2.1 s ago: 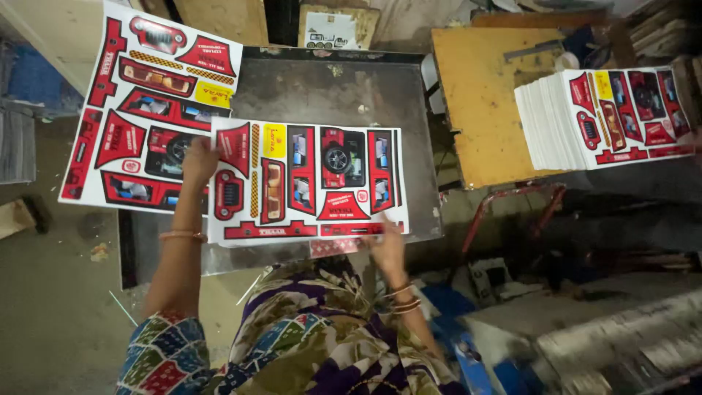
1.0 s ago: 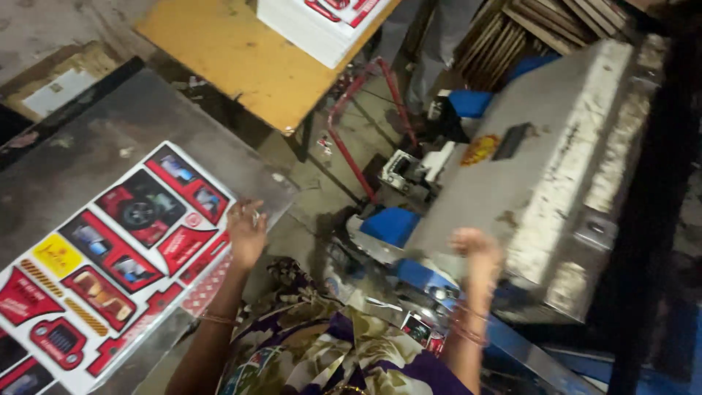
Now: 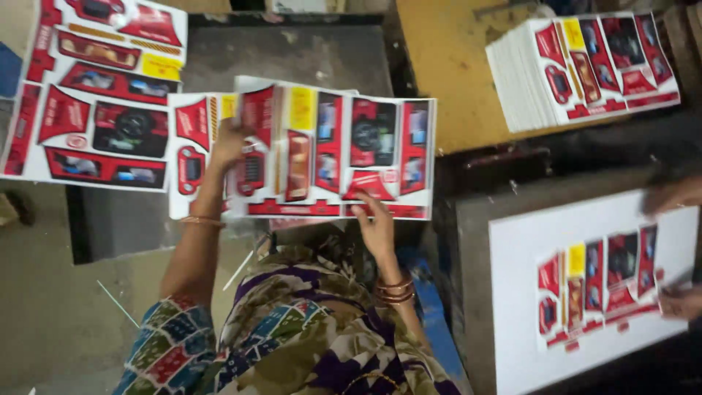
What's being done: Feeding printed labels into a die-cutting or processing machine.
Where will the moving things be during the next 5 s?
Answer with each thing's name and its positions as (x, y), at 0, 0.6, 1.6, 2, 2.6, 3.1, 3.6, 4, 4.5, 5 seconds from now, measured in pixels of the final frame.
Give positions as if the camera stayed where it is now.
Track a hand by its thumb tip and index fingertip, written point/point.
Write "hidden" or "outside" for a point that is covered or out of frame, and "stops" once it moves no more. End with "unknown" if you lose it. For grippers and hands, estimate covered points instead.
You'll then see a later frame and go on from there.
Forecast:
red jeep sticker sheet: (331, 151) (267, 157) (278, 174) (278, 174) hidden hidden hidden hidden hidden hidden
red jeep sticker sheet: (598, 283) hidden hidden (589, 315) (254, 159) (258, 153) (270, 156) (326, 194) (326, 194) hidden
red jeep sticker sheet: (603, 64) (603, 64) (603, 64) (603, 64) (603, 64) hidden hidden hidden (552, 281) (290, 177)
left hand: (251, 142)/(251, 132) (194, 105)/(192, 101) (427, 247)/(433, 238) (442, 263)/(447, 256) (191, 145)/(191, 143) (199, 104)/(202, 102) (281, 133)/(272, 119) (436, 234)/(443, 219) (452, 252)/(456, 251) (216, 148)/(216, 147)
right hand: (356, 208)/(359, 194) (358, 200)/(377, 176) outside (485, 277)/(500, 285) (316, 213)/(324, 195) (355, 211)/(377, 185) (380, 244)/(393, 232) outside (476, 266)/(499, 263) (344, 226)/(351, 212)

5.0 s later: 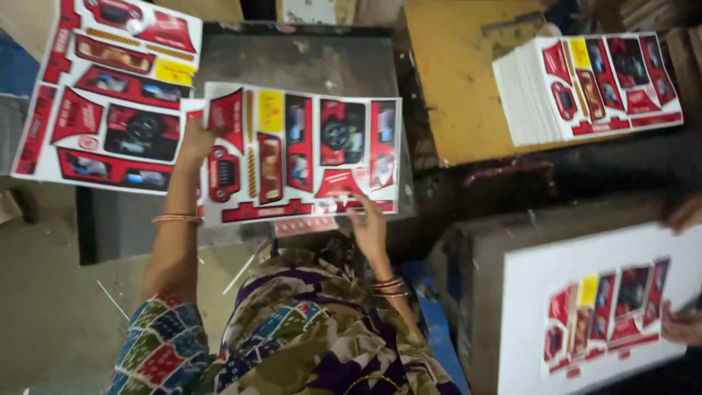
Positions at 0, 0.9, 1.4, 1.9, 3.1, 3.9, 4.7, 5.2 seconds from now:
red jeep sticker sheet: (302, 156) (281, 141) (326, 180) (326, 180) hidden hidden hidden hidden
red jeep sticker sheet: (605, 313) hidden hidden (623, 295) (271, 161) (264, 158) (264, 158) hidden
red jeep sticker sheet: (609, 82) (609, 82) (609, 82) (609, 82) hidden hidden (432, 195) (259, 166)
left hand: (226, 127)/(226, 126) (214, 93)/(208, 86) (415, 208)/(421, 193) (451, 258)/(457, 252) (199, 104)/(200, 106) (409, 240)/(418, 227) (350, 170)/(345, 170) (178, 134)/(168, 122)
right hand: (351, 208)/(358, 194) (373, 219)/(388, 197) outside (514, 268)/(526, 278) (347, 217)/(379, 189) outside (391, 246)/(406, 229) (321, 225)/(341, 197)

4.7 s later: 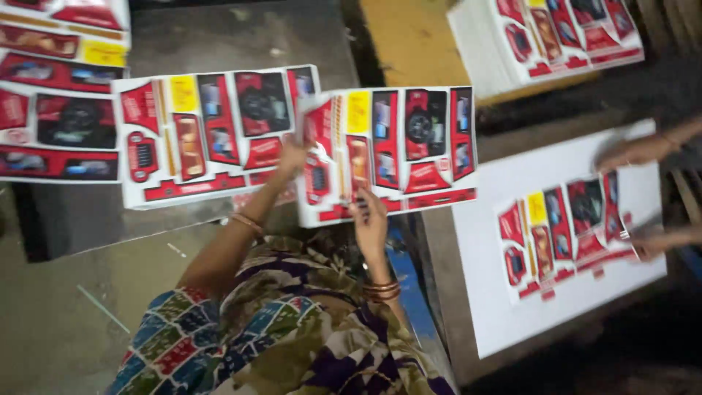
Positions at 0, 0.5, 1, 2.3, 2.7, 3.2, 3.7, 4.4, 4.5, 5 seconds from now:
red jeep sticker sheet: (387, 151) (202, 137) (215, 134) (228, 151) (228, 151) hidden hidden hidden hidden hidden
red jeep sticker sheet: (565, 233) hidden hidden (449, 201) (263, 146) (250, 161) (248, 155) (217, 153) stops
red jeep sticker sheet: (568, 31) (568, 31) (568, 31) (568, 31) (568, 31) (568, 31) (568, 31) (568, 31) (607, 302) (362, 179)
left hand: (310, 143)/(306, 144) (127, 122)/(115, 111) (149, 89)/(146, 88) (395, 201)/(397, 199) (178, 139)/(183, 137) (147, 109)/(140, 94) (185, 106)/(177, 91) (408, 241)/(414, 234) (414, 252)/(419, 245) (296, 163)/(287, 159)
right hand: (350, 203)/(363, 185) (284, 197)/(301, 166) (316, 190)/(334, 164) (392, 213)/(410, 202) (294, 196)/(299, 182) (321, 197)/(339, 166) (341, 214)/(357, 195) outside (574, 325)/(584, 326) (355, 227)/(362, 215)

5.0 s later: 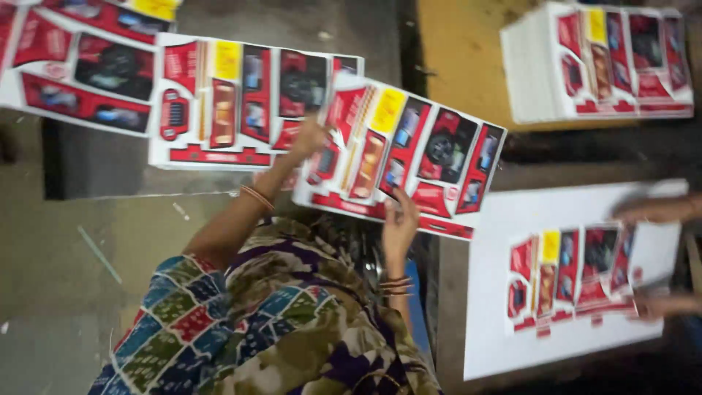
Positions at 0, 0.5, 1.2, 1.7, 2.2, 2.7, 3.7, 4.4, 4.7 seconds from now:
red jeep sticker sheet: (400, 156) (246, 98) (263, 110) (241, 104) (241, 104) hidden hidden hidden hidden
red jeep sticker sheet: (570, 274) hidden hidden hidden (491, 246) (266, 100) (258, 110) (251, 110) (251, 110)
red jeep sticker sheet: (620, 60) (620, 60) (620, 60) (620, 60) (620, 60) (620, 60) (620, 60) (620, 60) (490, 228)
left hand: (333, 127)/(325, 121) (172, 52)/(153, 33) (218, 50)/(214, 39) (393, 206)/(400, 195) (416, 235)/(420, 226) (202, 93)/(203, 91) (233, 69)/(229, 55) (404, 236)/(413, 225) (405, 223)/(410, 215)
right hand: (386, 201)/(394, 191) (321, 173)/(347, 150) (363, 202)/(378, 184) (580, 388)/(561, 381) (434, 239)/(436, 236) (331, 182)/(340, 168) (366, 208)/(380, 198) (558, 359)/(557, 363) (424, 231)/(440, 224)

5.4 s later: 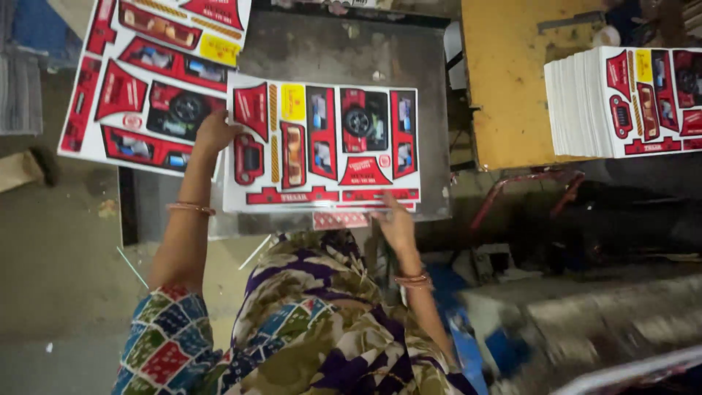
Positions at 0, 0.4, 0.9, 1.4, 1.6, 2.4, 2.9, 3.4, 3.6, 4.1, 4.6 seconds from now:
red jeep sticker sheet: (322, 145) (332, 135) (339, 137) (312, 129) (312, 129) hidden hidden hidden hidden hidden hidden
red jeep sticker sheet: hidden hidden hidden hidden (643, 341) (326, 143) (335, 143) (314, 135) (306, 128) stops
red jeep sticker sheet: (658, 99) (658, 99) (658, 99) (658, 99) (658, 99) hidden hidden hidden hidden (620, 332) (387, 154)
left hand: (242, 125)/(235, 116) (252, 74)/(248, 73) (260, 72)/(251, 71) (400, 185)/(406, 179) (461, 248)/(465, 240) (248, 119)/(240, 115) (259, 77)/(259, 78) (335, 122)/(335, 104) (398, 175)/(404, 160) (479, 260)/(483, 250) (321, 136)/(320, 136)
right hand: (375, 212)/(389, 191) (410, 209)/(437, 174) (419, 213)/(444, 192) outside (568, 316)/(581, 327) (363, 209)/(384, 182) (412, 199)/(427, 189) (434, 250)/(445, 244) (524, 319)/(519, 311) (509, 264)/(522, 257) (427, 223)/(431, 213)

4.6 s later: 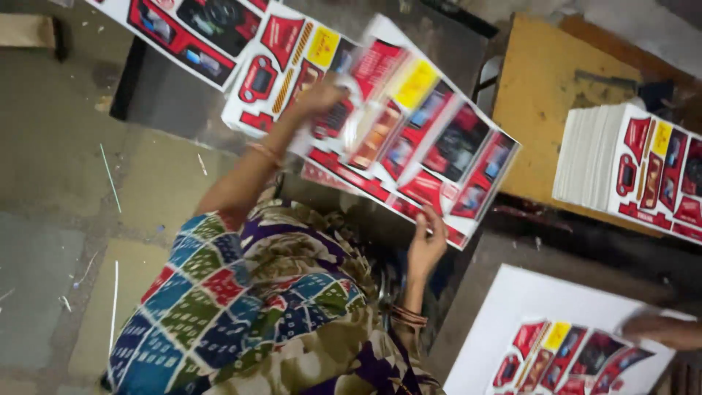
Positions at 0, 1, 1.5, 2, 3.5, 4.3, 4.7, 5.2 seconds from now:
red jeep sticker sheet: (411, 132) (355, 108) (367, 144) (367, 144) hidden hidden hidden hidden
red jeep sticker sheet: (570, 362) hidden hidden (537, 394) (342, 124) (346, 114) (346, 114) hidden
red jeep sticker sheet: (664, 176) (664, 176) (664, 176) (664, 176) hidden outside (497, 282) (337, 129)
left hand: (351, 96)/(349, 98) (315, 26)/(310, 25) (435, 210)/(446, 200) (453, 312)/(458, 308) (306, 31)/(302, 21) (445, 277)/(454, 273) (443, 231)/(438, 227) (276, 67)/(278, 62)
right hand: (422, 215)/(429, 208) (394, 217)/(421, 207) outside (490, 348)/(498, 362) (395, 222)/(428, 203) outside (441, 282)/(457, 275) (347, 207)/(369, 189)

